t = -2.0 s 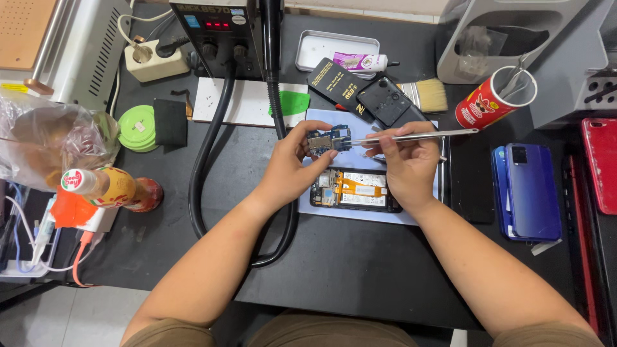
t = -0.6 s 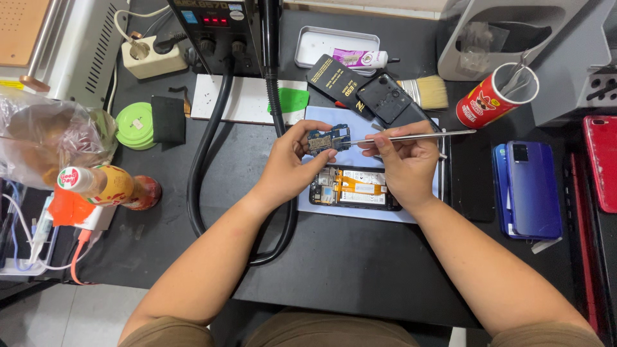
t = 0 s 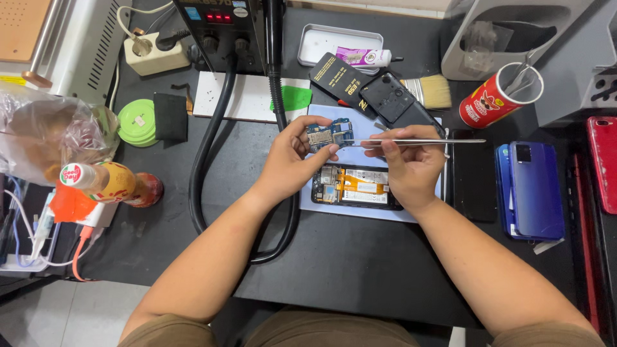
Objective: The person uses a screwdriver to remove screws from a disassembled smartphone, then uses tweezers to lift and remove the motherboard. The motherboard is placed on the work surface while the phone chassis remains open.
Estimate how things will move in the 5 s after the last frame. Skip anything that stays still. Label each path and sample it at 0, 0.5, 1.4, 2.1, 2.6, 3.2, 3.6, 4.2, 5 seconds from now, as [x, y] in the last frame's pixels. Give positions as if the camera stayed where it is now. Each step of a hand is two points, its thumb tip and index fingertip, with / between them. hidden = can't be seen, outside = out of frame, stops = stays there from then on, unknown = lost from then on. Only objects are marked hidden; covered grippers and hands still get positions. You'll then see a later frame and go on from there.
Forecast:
blue phone motherboard: [330, 135] [331, 138] [328, 145] [325, 151] [325, 150] [329, 140] [322, 134] [326, 142] [326, 143]
long metal tweezers: [417, 142] [420, 140] [417, 141] [403, 139] [403, 137] [427, 131] [434, 139] [423, 126] [402, 136]
left hand: [335, 150]/[331, 125] [337, 152]/[333, 128] [328, 157]/[334, 131] [318, 159]/[341, 132] [319, 157]/[339, 129] [332, 154]/[330, 132] [327, 150]/[326, 130] [329, 157]/[329, 136] [358, 222]/[365, 170]
right hand: [387, 144]/[399, 132] [389, 142]/[401, 131] [388, 142]/[398, 136] [384, 142]/[387, 139] [385, 142]/[388, 138] [416, 126]/[412, 124] [427, 146]/[423, 136] [427, 145]/[431, 136] [414, 149]/[412, 137]

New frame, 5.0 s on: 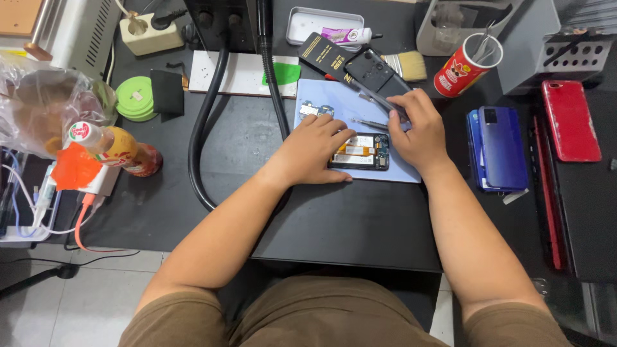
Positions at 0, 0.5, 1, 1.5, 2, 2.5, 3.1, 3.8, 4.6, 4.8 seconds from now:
long metal tweezers: [382, 101] [397, 102] [374, 129] hidden hidden hidden hidden hidden hidden hidden
open phone chassis with battery and orange flex cable: [349, 150] [350, 156] [336, 107] [342, 116] [347, 128] [342, 116] [339, 117] [340, 115] [334, 124] [335, 121]
small blue charging sub-board: [382, 151] [381, 157] [362, 92] [367, 103] [373, 124] [372, 130] [368, 132] stops
left hand: [348, 181]/[352, 132] [343, 181]/[356, 136] [338, 141]/[327, 92] [342, 147]/[331, 97] [338, 154]/[340, 104] [354, 135]/[353, 122] stops
right hand: [392, 112]/[391, 101] [399, 103]/[399, 96] [374, 140]/[371, 131] [366, 149]/[361, 136] [358, 147]/[361, 117] [351, 137]/[357, 124] [348, 140]/[355, 124] [346, 139]/[354, 122] [343, 148]/[375, 112] [342, 147]/[365, 123]

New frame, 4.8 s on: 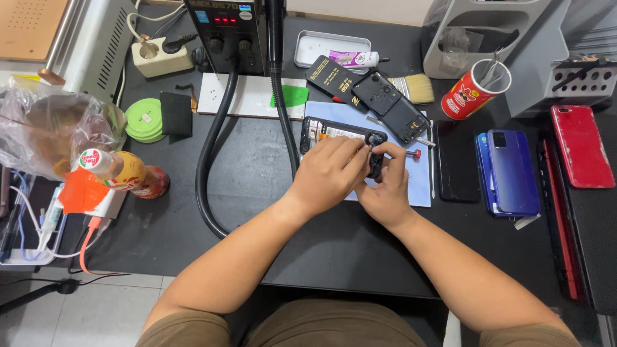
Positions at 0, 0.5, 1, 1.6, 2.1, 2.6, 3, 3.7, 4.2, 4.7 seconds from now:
open phone chassis with battery and orange flex cable: [344, 147] [342, 147] [345, 147] [353, 144] [343, 141] [341, 141] [341, 133] [322, 111] [321, 108] [329, 113]
small blue charging sub-board: [375, 154] [374, 156] [378, 156] [387, 142] [379, 136] [378, 132] [403, 130] hidden hidden hidden
left hand: [365, 163]/[365, 149] [365, 160]/[362, 150] [367, 166]/[367, 140] [346, 164]/[352, 116] [334, 159]/[346, 115] [333, 159]/[345, 116] [333, 154]/[335, 110] [327, 133]/[299, 89] [320, 137]/[295, 89] [327, 140]/[307, 93]
right hand: [351, 171]/[375, 149] [352, 172]/[376, 151] [355, 168]/[378, 152] [366, 159]/[400, 132] [374, 145]/[386, 135] [377, 142]/[384, 135] [395, 133]/[401, 120] [399, 146]/[391, 143] [374, 147]/[399, 148] [358, 169]/[388, 170]

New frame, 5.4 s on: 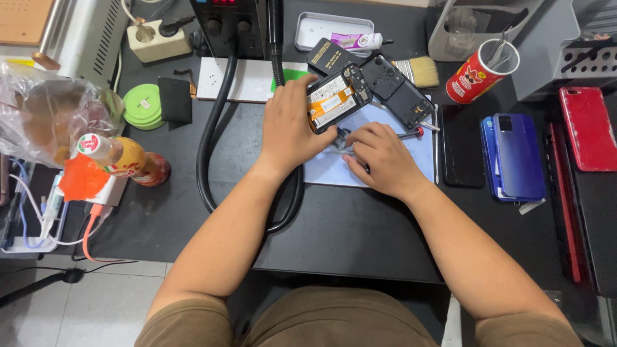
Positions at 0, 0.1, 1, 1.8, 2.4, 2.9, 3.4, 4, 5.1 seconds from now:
blue phone motherboard: [340, 139] [342, 139] [346, 155] stops
open phone chassis with battery and orange flex cable: [333, 98] [334, 97] [351, 109] [348, 121] [354, 124] stops
precision screwdriver with red cap: [400, 136] [400, 136] [400, 136] [386, 143] [398, 145] stops
left hand: [331, 126]/[314, 77] [332, 126]/[315, 78] [347, 138]/[345, 94] [345, 144]/[353, 114] [344, 148]/[359, 117] [345, 149]/[359, 112] [368, 150]/[367, 126] [357, 137]/[353, 133] [353, 133]/[352, 122]
right hand: [346, 160]/[359, 157] [346, 160]/[359, 158] [398, 123]/[420, 135] [385, 137]/[396, 138] [386, 136]/[394, 137] [380, 131]/[412, 131] [369, 147]/[389, 132] [366, 140]/[386, 114] [386, 131]/[401, 108]

